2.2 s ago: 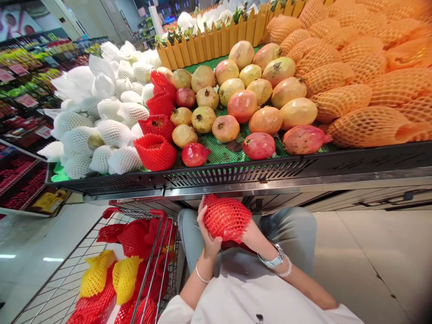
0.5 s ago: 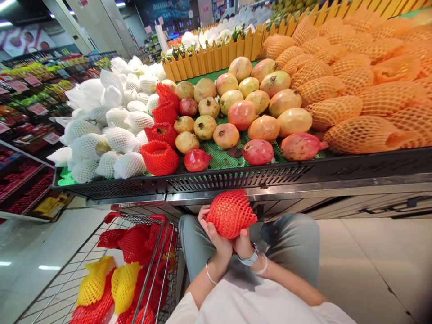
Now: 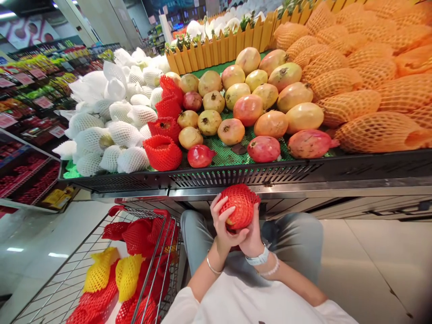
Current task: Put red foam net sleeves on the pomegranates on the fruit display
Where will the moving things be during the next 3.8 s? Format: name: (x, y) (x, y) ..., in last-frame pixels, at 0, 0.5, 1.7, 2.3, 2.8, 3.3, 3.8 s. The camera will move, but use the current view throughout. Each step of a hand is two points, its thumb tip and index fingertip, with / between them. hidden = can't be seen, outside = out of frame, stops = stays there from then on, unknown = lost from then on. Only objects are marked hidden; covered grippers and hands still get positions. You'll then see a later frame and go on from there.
large pomegranate in red foam net: (238, 207) (216, 212) (224, 205) (228, 216) (215, 220) (218, 216) (226, 213)
left hand: (248, 235)/(231, 211) (200, 207)/(209, 203) (228, 221)/(207, 200) unknown
right hand: (256, 203)/(229, 196) (222, 231)/(231, 188) (232, 213)/(239, 186) (215, 247)/(256, 195) (211, 257)/(237, 192) (224, 243)/(236, 193) (242, 205)/(224, 202)

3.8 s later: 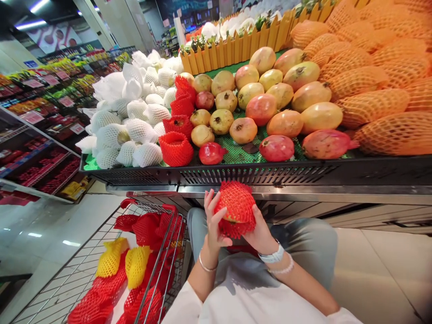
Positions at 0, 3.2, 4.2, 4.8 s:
large pomegranate in red foam net: (236, 209) (256, 170) (237, 144) (243, 146)
left hand: (234, 240)/(225, 212) (227, 148)/(246, 149) (230, 130)/(248, 122) (215, 131)/(233, 109)
right hand: (252, 203)/(233, 199) (250, 191)/(251, 156) (237, 159)/(229, 132) (244, 160)/(241, 116)

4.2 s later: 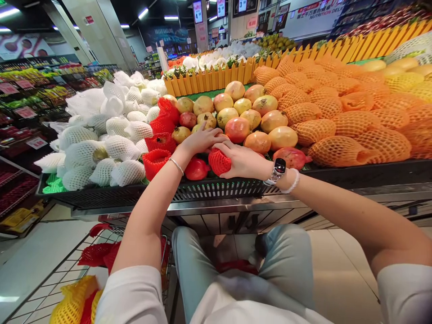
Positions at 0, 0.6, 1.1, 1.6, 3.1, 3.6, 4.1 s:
red foam net sleeve: hidden hidden hidden hidden (212, 241) (207, 234) (199, 244)
left hand: (213, 147)/(228, 141) (199, 149)/(215, 131) (115, 279)/(122, 268) (140, 250)/(136, 248) (205, 256)/(207, 254) (205, 248)/(212, 244) (205, 256)/(211, 256)
right hand: (221, 174)/(212, 150) (227, 176)/(222, 137) (217, 238)/(214, 236) (218, 246)/(215, 245) unknown

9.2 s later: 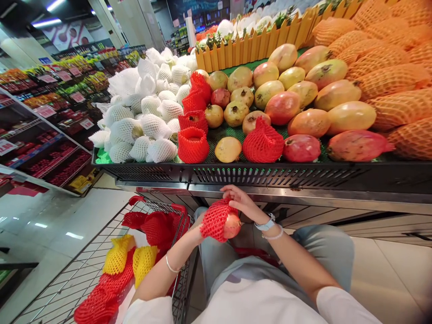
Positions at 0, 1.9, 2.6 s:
red foam net sleeve: (216, 221) (225, 205) (238, 207)
small red pomegranate: (228, 224) (229, 205) (238, 209)
right hand: (225, 204)/(223, 197) (249, 218)/(239, 188) (252, 200)/(236, 196)

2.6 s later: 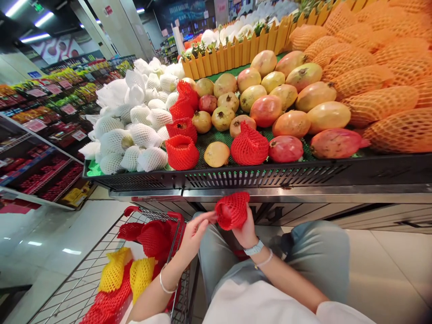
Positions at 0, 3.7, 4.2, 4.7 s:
red foam net sleeve: (232, 211) (233, 210) (217, 208) (208, 206)
small red pomegranate: (232, 212) (234, 211) (219, 209) (209, 207)
left hand: (211, 223)/(211, 211) (249, 238)/(210, 195) (202, 209)/(208, 198) (232, 222)/(208, 202)
right hand: (245, 202)/(230, 199) (251, 194)/(237, 192) (251, 214)/(241, 188) unknown

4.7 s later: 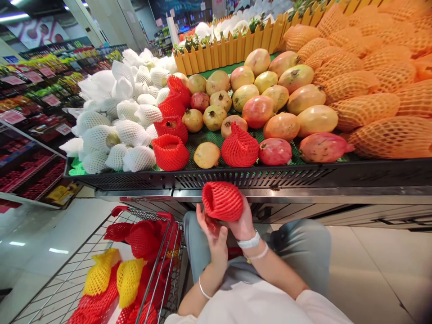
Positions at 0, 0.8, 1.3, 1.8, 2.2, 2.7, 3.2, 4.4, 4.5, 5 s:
red foam net sleeve: (197, 209) (183, 206) (193, 164) (200, 144) (204, 148) (203, 153) stops
small red pomegranate: (198, 210) (183, 208) (193, 165) (200, 146) (203, 150) (203, 154) stops
small yellow pomegranate: (207, 155) (207, 155) hidden hidden hidden (198, 135) stops
red foam net sleeve: hidden hidden hidden hidden hidden hidden hidden (151, 235) (142, 224) (200, 217)
left hand: (219, 227)/(198, 204) (204, 207)/(174, 202) (206, 174)/(176, 162) (206, 154)/(195, 131) (210, 164)/(202, 134) (216, 166)/(190, 131) (173, 202)/(168, 190) (157, 212)/(155, 209) (138, 213)/(138, 214) (191, 210)/(190, 207)

